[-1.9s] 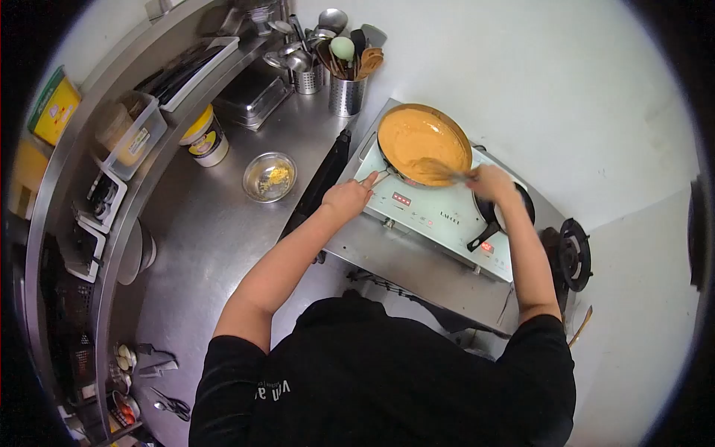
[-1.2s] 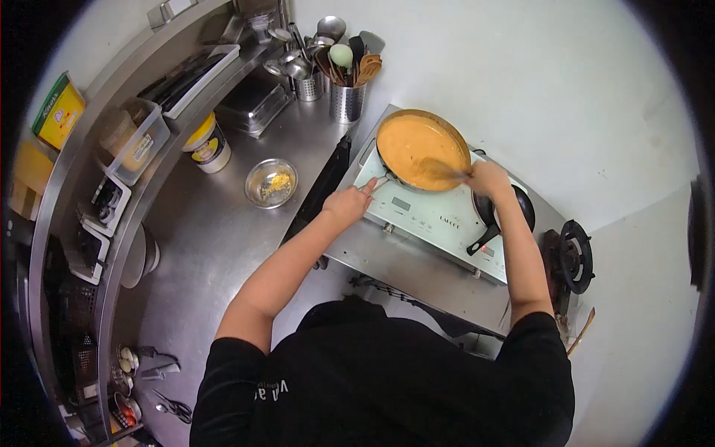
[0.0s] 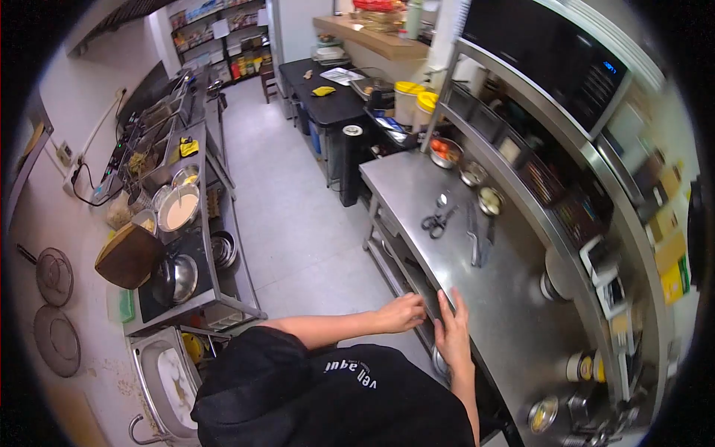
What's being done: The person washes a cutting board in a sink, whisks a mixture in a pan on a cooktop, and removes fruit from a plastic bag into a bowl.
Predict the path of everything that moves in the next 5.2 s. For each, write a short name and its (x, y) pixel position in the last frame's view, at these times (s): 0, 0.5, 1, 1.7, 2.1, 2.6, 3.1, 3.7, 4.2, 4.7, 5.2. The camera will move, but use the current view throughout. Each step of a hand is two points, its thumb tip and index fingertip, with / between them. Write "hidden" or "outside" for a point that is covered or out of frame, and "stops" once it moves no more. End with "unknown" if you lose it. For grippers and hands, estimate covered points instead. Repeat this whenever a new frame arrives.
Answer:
round steel fruit bowl: hidden hidden hidden (325, 38) (325, 38) (325, 38) (325, 38) (319, 34) (302, 32) (295, 46) (294, 34)
red-zip plastic bag of fruit: hidden hidden hidden (325, 37) (325, 37) (325, 37) (325, 37) (322, 38) (310, 40) (301, 55) (299, 55)
left hand: (421, 323)/(421, 317) (336, 223)/(329, 222) (283, 123)/(283, 115) (273, 69)/(272, 60) (272, 50)/(274, 43) (288, 40)/(289, 39) (314, 34)/(314, 32) (318, 35)/(320, 36) (307, 35)/(307, 36) (306, 49)/(302, 54) (304, 55)/(304, 57)
right hand: (442, 319)/(444, 292) (365, 212)/(362, 191) (309, 119)/(307, 113) (279, 67)/(282, 60) (279, 49)/(279, 49) (290, 51)/(291, 53) (317, 33)/(325, 36) (326, 37)/(330, 40) (305, 42)/(308, 42) (298, 62)/(305, 61) (301, 52)/(303, 54)

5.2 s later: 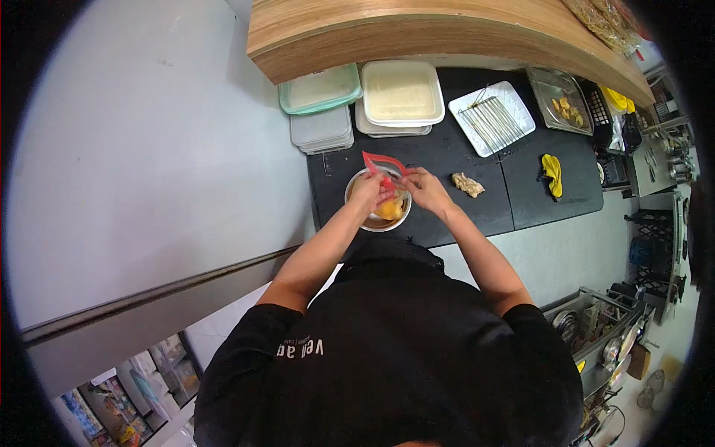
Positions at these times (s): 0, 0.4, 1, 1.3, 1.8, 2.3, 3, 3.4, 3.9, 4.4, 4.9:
red-zip plastic bag of fruit: (387, 190) (386, 203) (389, 207) (391, 205) (391, 194) (392, 187) (390, 194) (390, 195) (394, 193) stops
left hand: (382, 174)/(385, 175) (375, 200)/(379, 198) (380, 201)/(383, 199) (387, 195)/(391, 190) (381, 193)/(385, 191) (378, 182)/(384, 180) (381, 188)/(385, 187) (382, 190)/(387, 189) (382, 189)/(386, 188) (378, 181)/(384, 183) (356, 183)/(343, 173)
right hand: (404, 181)/(403, 178) (390, 189)/(388, 184) (392, 204)/(395, 196) (395, 203)/(390, 186) (549, 266)/(546, 197) (427, 86)/(426, 74) (395, 182)/(399, 183) (397, 187)/(399, 185) (416, 174)/(411, 170) (432, 164)/(420, 156) (447, 156)/(437, 162)

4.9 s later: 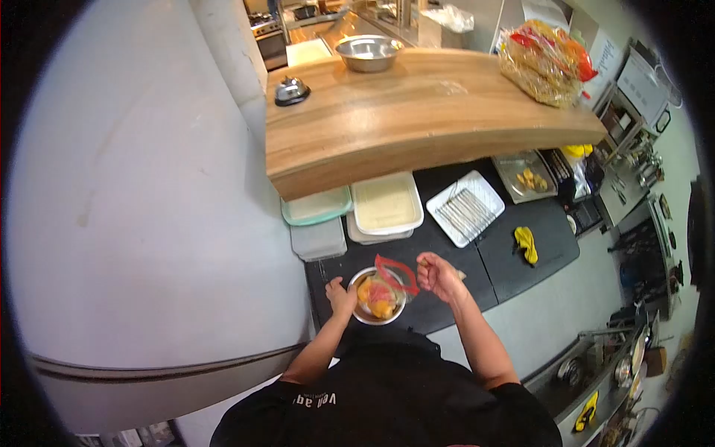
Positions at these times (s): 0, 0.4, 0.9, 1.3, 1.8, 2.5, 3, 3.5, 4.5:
brownish-green grape: hidden hidden hidden (425, 245) (431, 248) (409, 264) (418, 255) (455, 199) hidden
left hand: (352, 286)/(339, 278) (353, 289)/(339, 279) (353, 288)/(338, 278) (353, 287)/(338, 278) (354, 283)/(340, 272) (387, 281)/(381, 274) (381, 287)/(374, 273) (373, 271)/(363, 262) (366, 273)/(355, 262)
right hand: (429, 256)/(420, 261) (438, 252)/(426, 253) (439, 241)/(427, 238) (433, 244)/(422, 235) (438, 250)/(429, 243) (416, 267)/(412, 261) (427, 254)/(419, 252) (470, 206)/(462, 189) (501, 377)/(485, 364)

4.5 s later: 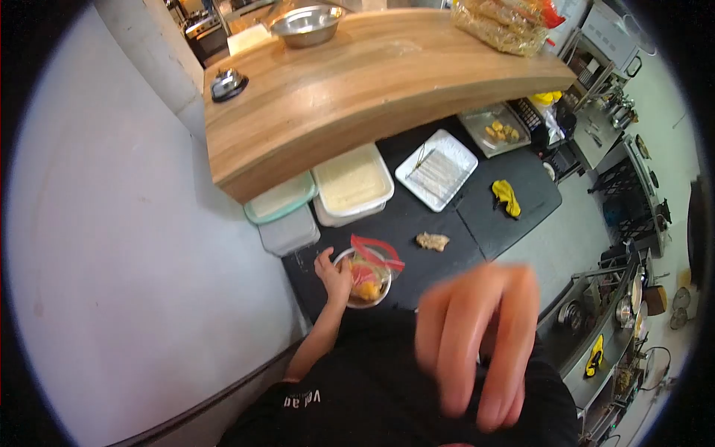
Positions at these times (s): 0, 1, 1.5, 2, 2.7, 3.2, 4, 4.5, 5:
green grape: hidden hidden hidden hidden hidden (377, 221) (411, 209) (409, 230) hidden
left hand: (344, 258)/(330, 249) (347, 264)/(344, 263) (344, 268)/(342, 264) (344, 269)/(341, 264) (344, 267)/(340, 265) (341, 264)/(340, 263) (345, 263)/(343, 259) (337, 263)/(331, 261) (341, 269)/(340, 268)
right hand: (508, 399)/(488, 391) (367, 256)/(370, 253) (362, 261)/(363, 256) (364, 263)/(360, 255) (363, 264)/(360, 258) (382, 225)/(375, 221) (417, 200)/(409, 208) (415, 216)/(406, 219) (364, 259)/(370, 256)

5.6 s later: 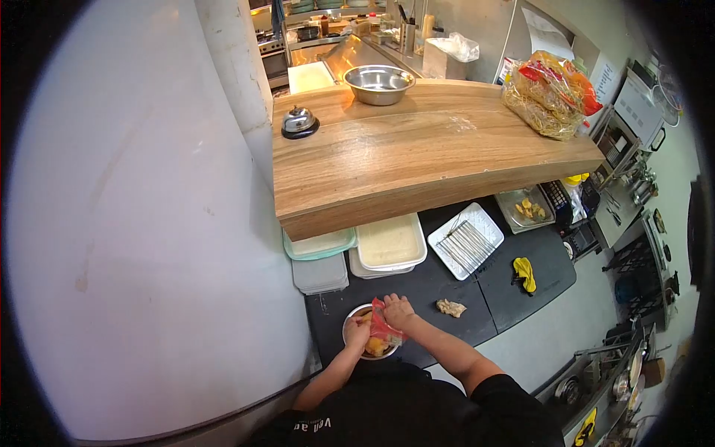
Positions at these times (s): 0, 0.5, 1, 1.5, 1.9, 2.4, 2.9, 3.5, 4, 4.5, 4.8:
round steel fruit bowl: (372, 332) (372, 332) (372, 332) (372, 332) (372, 332) (372, 332) (372, 332) (372, 332) (372, 332) (386, 316) (385, 317)
red-zip plastic bag of fruit: (382, 329) (382, 327) (381, 324) (381, 323) (379, 322) (380, 323) (382, 322) (381, 316) (390, 311) (400, 304) (401, 304)
dark red grape: hidden hidden (411, 272) (431, 248) (452, 316) hidden hidden hidden hidden hidden hidden
left hand: (367, 321)/(361, 319) (365, 320)/(359, 318) (360, 317)/(355, 315) (356, 315)/(353, 313) (353, 313)/(350, 311) (352, 311)/(348, 309) (367, 306)/(358, 306) (368, 315)/(361, 310) (375, 307)/(372, 300) (365, 325)/(356, 308) (360, 324)/(353, 308)
right hand: (384, 317)/(387, 311) (386, 315)/(384, 310) (409, 273)/(406, 278) (438, 247)/(427, 246) (464, 320)/(441, 309) (471, 433)/(442, 416) (395, 313)/(404, 313) (399, 310)/(401, 311) (403, 305)/(404, 306) (423, 290)/(420, 296) (427, 288)/(424, 297)

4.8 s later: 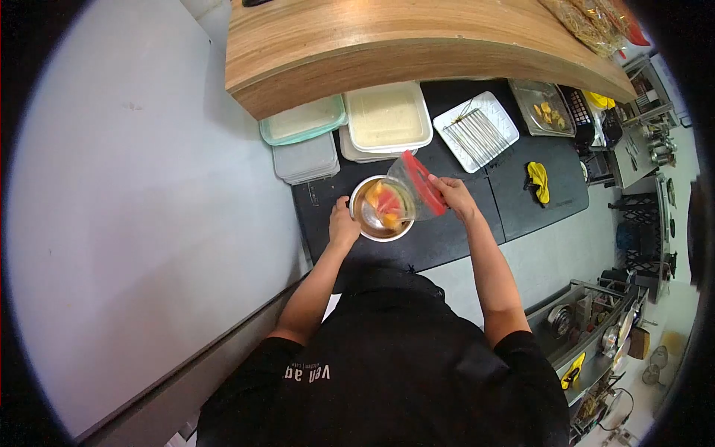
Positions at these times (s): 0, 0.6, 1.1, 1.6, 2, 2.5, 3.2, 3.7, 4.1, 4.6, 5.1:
round steel fruit bowl: (382, 209) (393, 208) (393, 208) (393, 208) (393, 208) (393, 208) (401, 199) (390, 207) (391, 210) (412, 205) (325, 130)
red-zip plastic bag of fruit: (400, 194) (399, 195) (414, 191) (414, 191) (414, 191) (414, 191) (419, 188) (410, 206) (410, 209) (441, 205) (366, 119)
green grape: hidden hidden (477, 146) (478, 141) (478, 154) (468, 166) (472, 175) (468, 174) (478, 179) outside hidden
left hand: (354, 217)/(345, 198) (461, 446)/(481, 445) outside outside outside outside (385, 204)/(365, 192) (368, 207)/(367, 197) (374, 214)/(373, 199) (386, 197)/(388, 191) (293, 125)/(291, 128)
right hand: (432, 177)/(429, 188) (448, 175)/(445, 172) (490, 146)/(473, 144) (488, 145)/(476, 138) (486, 157)/(475, 152) (476, 167)/(466, 163) (479, 178)/(473, 174) (477, 174)/(470, 172) (496, 186)/(479, 171) outside (460, 132)/(448, 131)

